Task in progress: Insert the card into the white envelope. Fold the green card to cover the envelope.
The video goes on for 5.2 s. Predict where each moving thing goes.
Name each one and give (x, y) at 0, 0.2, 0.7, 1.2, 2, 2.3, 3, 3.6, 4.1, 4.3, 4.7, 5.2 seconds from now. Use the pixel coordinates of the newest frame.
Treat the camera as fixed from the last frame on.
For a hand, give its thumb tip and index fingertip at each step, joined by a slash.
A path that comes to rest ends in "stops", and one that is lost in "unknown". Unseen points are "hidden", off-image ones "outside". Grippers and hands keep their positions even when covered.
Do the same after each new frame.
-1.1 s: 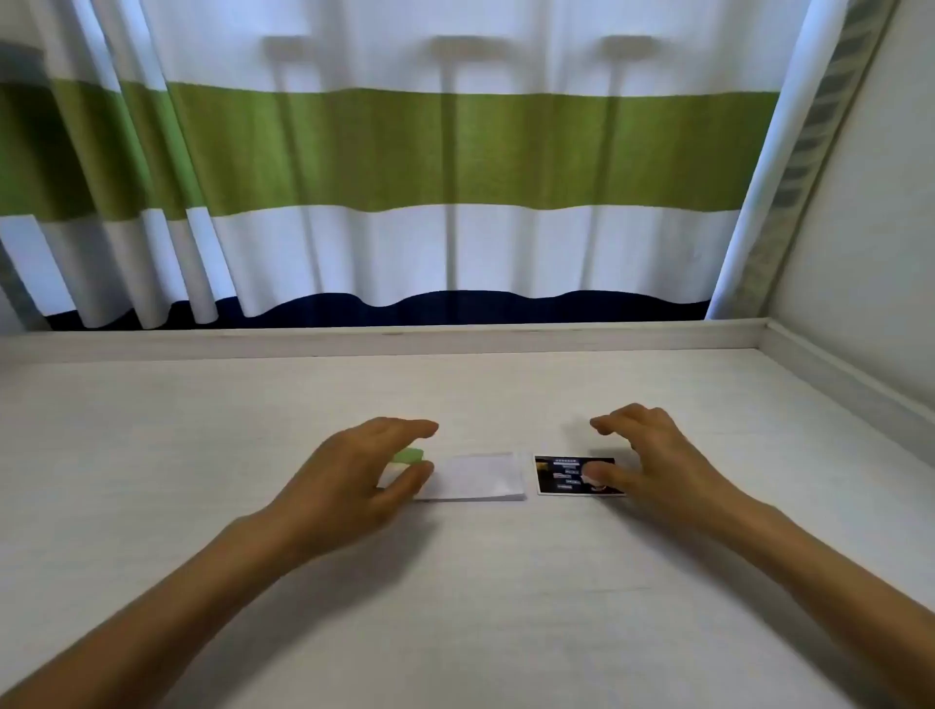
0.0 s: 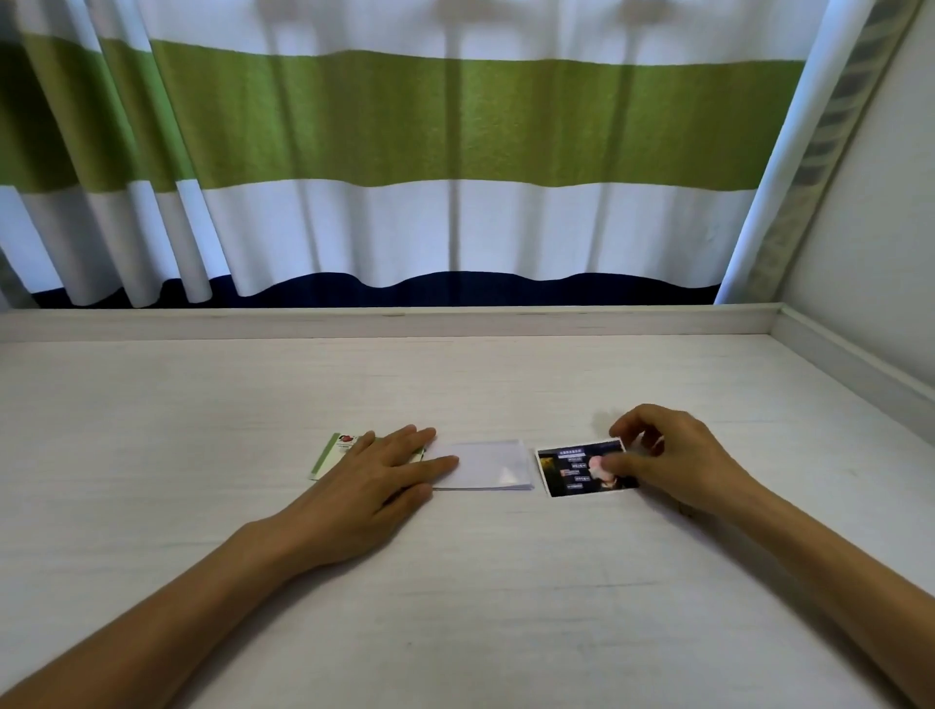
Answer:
black printed picture card: (586, 468) (584, 481) (582, 488) (576, 424) (570, 457) (565, 462) (545, 462) (534, 463) (505, 464) (506, 464) (508, 463) (490, 464)
left hand: (432, 484)/(460, 451) (429, 481)/(459, 450) (435, 485)/(458, 451) (427, 481)/(457, 451) (427, 482)/(458, 452) (428, 481)/(460, 451) (434, 485)/(459, 445) (420, 477)/(432, 471) (422, 480)/(425, 454) stops
right hand: (598, 458)/(612, 436) (604, 431)/(611, 424) (595, 516)/(606, 466) (600, 413)/(606, 410) (586, 443)/(585, 437) (582, 450)/(580, 443) (586, 445)/(580, 425) (592, 495)/(578, 477) (563, 506)/(547, 463) (552, 506)/(537, 460) (554, 501)/(547, 464) (543, 504)/(527, 457)

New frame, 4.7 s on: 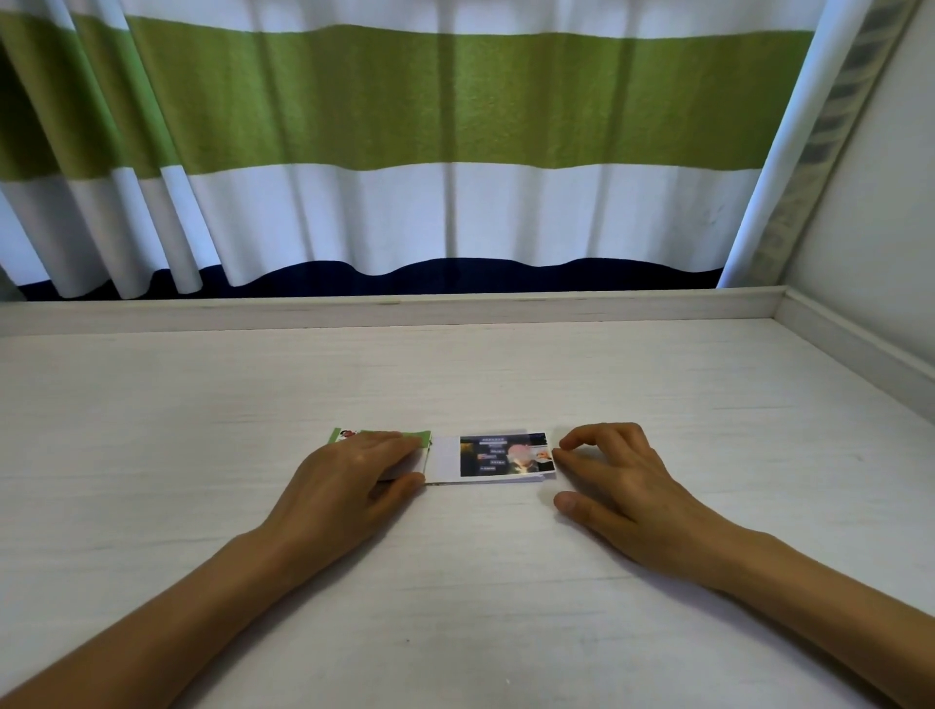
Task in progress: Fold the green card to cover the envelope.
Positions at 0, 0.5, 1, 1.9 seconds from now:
green and white folding card: (375, 436) (375, 436) (375, 436) (400, 414)
left hand: (420, 475)/(421, 449) (423, 472)/(424, 448) (423, 475)/(424, 445) (292, 345)/(348, 341)
right hand: (555, 493)/(547, 454) (544, 496)/(526, 448) (544, 497)/(524, 432) (546, 496)/(522, 449)

